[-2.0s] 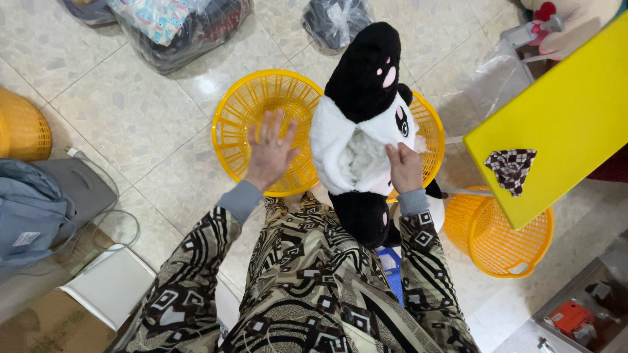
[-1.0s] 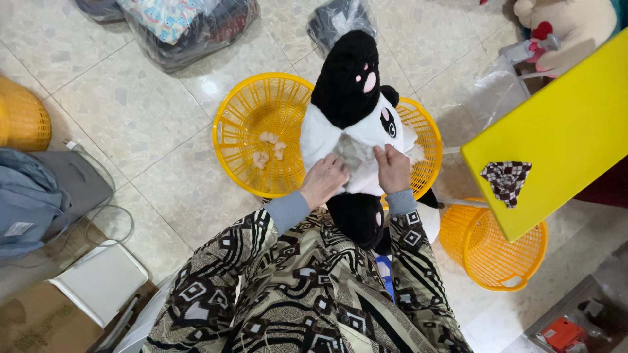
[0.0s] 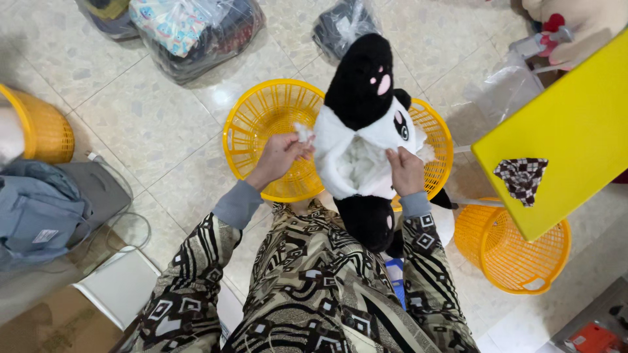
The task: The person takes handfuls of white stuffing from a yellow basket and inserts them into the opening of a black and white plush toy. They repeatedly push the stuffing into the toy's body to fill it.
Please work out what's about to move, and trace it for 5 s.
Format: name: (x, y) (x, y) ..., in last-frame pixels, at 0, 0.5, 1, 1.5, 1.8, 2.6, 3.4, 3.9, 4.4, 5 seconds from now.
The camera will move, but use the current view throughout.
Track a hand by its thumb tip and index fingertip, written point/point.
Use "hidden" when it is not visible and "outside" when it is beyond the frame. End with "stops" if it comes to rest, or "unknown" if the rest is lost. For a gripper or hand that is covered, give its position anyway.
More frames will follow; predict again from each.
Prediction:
black and white panda plush toy: (365, 142) (378, 140) (367, 134) (365, 134) (366, 133) (366, 131) (372, 131) (367, 133) (377, 133) (388, 129)
handful of white stuffing: hidden hidden hidden (366, 152) (311, 125) hidden hidden hidden hidden hidden
left hand: (305, 145)/(315, 140) (290, 150)/(306, 114) (369, 157)/(374, 147) (364, 154)/(376, 138) (318, 125)/(314, 135) (363, 156)/(368, 146) (363, 153)/(368, 140) (369, 158)/(369, 153) (369, 154)/(379, 144) (323, 136)/(330, 119)
right hand: (388, 150)/(397, 162) (400, 151)/(407, 163) (390, 145)/(399, 160) (389, 144)/(397, 159) (392, 144)/(400, 160) (385, 141)/(393, 154) (389, 137)/(393, 149) (393, 138)/(397, 151) (394, 138)/(400, 152) (411, 139)/(414, 152)

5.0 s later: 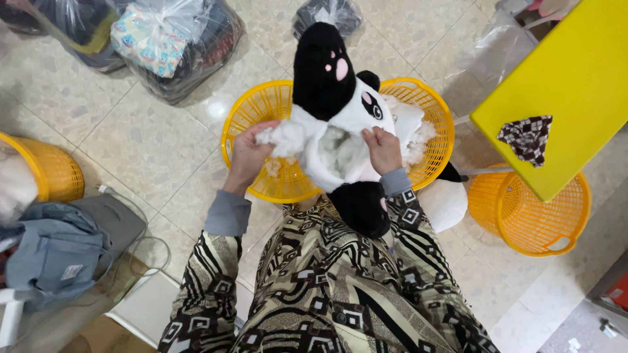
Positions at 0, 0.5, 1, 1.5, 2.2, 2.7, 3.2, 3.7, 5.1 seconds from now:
black and white panda plush toy: (341, 129) (361, 134) (357, 134) (351, 138) (351, 136) (360, 136) stops
handful of white stuffing: (282, 138) (275, 149) (259, 140) hidden hidden hidden hidden hidden hidden
handful of white stuffing: hidden hidden hidden hidden (330, 148) (281, 142) hidden hidden hidden
left hand: (275, 150)/(278, 133) (271, 145)/(272, 134) (268, 143)/(250, 134) (341, 171)/(340, 162) (324, 139)/(326, 138) (284, 142)/(271, 124) (347, 165)/(358, 152) (346, 152)/(351, 147) (342, 135)/(347, 133)
right hand: (364, 135)/(372, 147) (386, 140)/(391, 154) (383, 140)/(389, 155) (374, 142)/(383, 157) (375, 142)/(382, 156) (385, 141)/(391, 155) stops

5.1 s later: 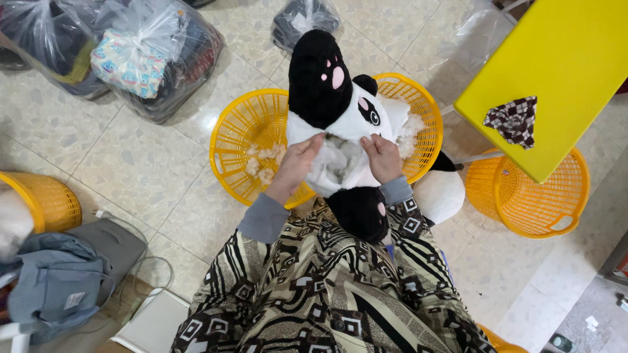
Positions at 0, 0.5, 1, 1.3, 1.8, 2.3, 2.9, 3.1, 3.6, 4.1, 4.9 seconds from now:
black and white panda plush toy: (339, 135) (344, 134) (346, 131) (345, 130) (341, 134) (342, 132) (348, 130) (351, 129) (349, 130) (343, 129) (358, 127)
handful of white stuffing: (328, 154) (257, 139) (257, 140) hidden hidden hidden hidden hidden hidden hidden hidden
handful of white stuffing: hidden hidden hidden hidden (321, 149) (332, 156) (272, 153) (262, 149) (265, 156) hidden hidden
left hand: (318, 138)/(327, 133) (266, 141)/(268, 137) (270, 155)/(240, 127) (326, 162)/(340, 147) (309, 137)/(304, 145) (319, 163)/(321, 148) (280, 162)/(279, 150) (265, 152)/(267, 149) (248, 135)/(259, 150) (350, 144)/(341, 124) (341, 169)/(348, 146)
right hand: (363, 139)/(372, 152) (368, 138)/(377, 151) (372, 136)/(381, 151) (368, 136)/(378, 151) (366, 138)/(375, 152) (368, 137)/(378, 151) (376, 135)/(382, 148) (377, 135)/(381, 147) (377, 135)/(382, 148) (368, 134)/(378, 148) (381, 130)/(378, 143)

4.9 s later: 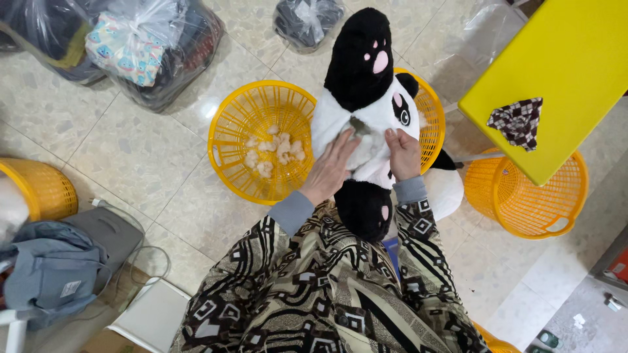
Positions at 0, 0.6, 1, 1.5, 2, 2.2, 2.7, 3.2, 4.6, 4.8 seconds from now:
black and white panda plush toy: (365, 126) (356, 126) (352, 127) (351, 126) (356, 129) (357, 130) (355, 131) (350, 132) (343, 133) (349, 133)
handful of white stuffing: hidden (331, 135) (285, 136) (279, 141) (264, 145) (270, 140) (260, 149) (242, 155) hidden hidden
left hand: (347, 168)/(356, 146) (347, 151)/(323, 121) (285, 133)/(279, 116) (263, 134)/(282, 128) (257, 146)/(256, 134) (243, 148)/(258, 135) (253, 146)/(251, 139) (247, 155)/(248, 147) (333, 155)/(332, 154) (350, 151)/(345, 143)
right hand: (389, 130)/(385, 143) (384, 132)/(384, 146) (381, 133)/(380, 146) (379, 133)/(378, 146) (385, 135)/(381, 145) (386, 135)/(382, 146) (386, 136)/(382, 148) (384, 135)/(381, 146) (375, 140)/(376, 151) (374, 138)/(376, 151)

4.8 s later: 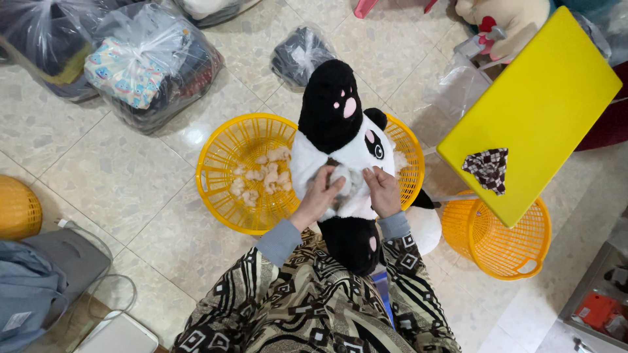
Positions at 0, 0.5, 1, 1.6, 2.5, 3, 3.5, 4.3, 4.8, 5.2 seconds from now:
handful of white stuffing: (339, 179) (279, 179) (246, 172) hidden hidden hidden hidden hidden hidden hidden
handful of white stuffing: hidden hidden hidden hidden hidden (347, 181) (295, 171) (275, 170) hidden hidden
left hand: (344, 181)/(339, 174) (281, 182)/(281, 173) (245, 166)/(231, 164) (321, 189)/(328, 167) (325, 188)/(326, 171) (338, 191)/(346, 162) (304, 185)/(287, 144) (286, 183)/(274, 159) (337, 189)/(337, 177) (339, 207)/(346, 186)
right hand: (366, 170)/(368, 182) (368, 171)/(367, 182) (377, 173)/(374, 182) (366, 170)/(369, 182) (364, 165)/(368, 179) (364, 161)/(366, 174) (380, 172)/(384, 184) (383, 169)/(384, 182) (378, 167)/(381, 182) (371, 167)/(371, 179)

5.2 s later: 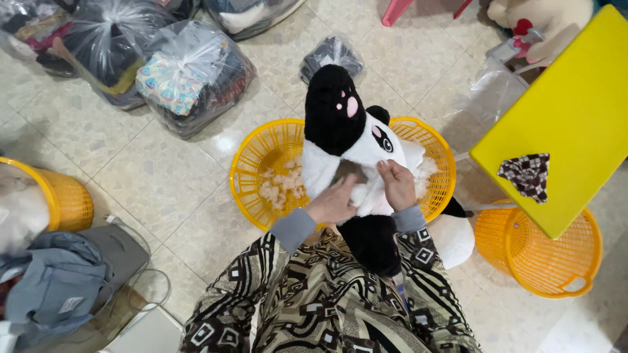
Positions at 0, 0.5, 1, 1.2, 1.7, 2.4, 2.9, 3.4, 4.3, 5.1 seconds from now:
handful of white stuffing: (358, 193) (300, 169) (271, 163) (278, 175) hidden hidden hidden hidden hidden hidden
handful of white stuffing: hidden hidden hidden hidden hidden (328, 177) (289, 172) hidden hidden hidden
left hand: (348, 203)/(356, 183) (310, 168)/(311, 162) (274, 171)/(270, 174) (283, 178)/(270, 167) (351, 187)/(358, 186) (325, 183)/(333, 172) (289, 181)/(282, 165) (351, 196)/(351, 191) (332, 198)/(346, 185) (363, 179)/(354, 153)
right hand: (381, 163)/(381, 175) (385, 162)/(384, 174) (394, 164)/(391, 173) (391, 166)/(388, 176) (381, 165)/(383, 179) (386, 165)/(388, 180) (392, 166)/(389, 178) (385, 165)/(384, 178) (379, 165)/(382, 179) (379, 161)/(374, 171)

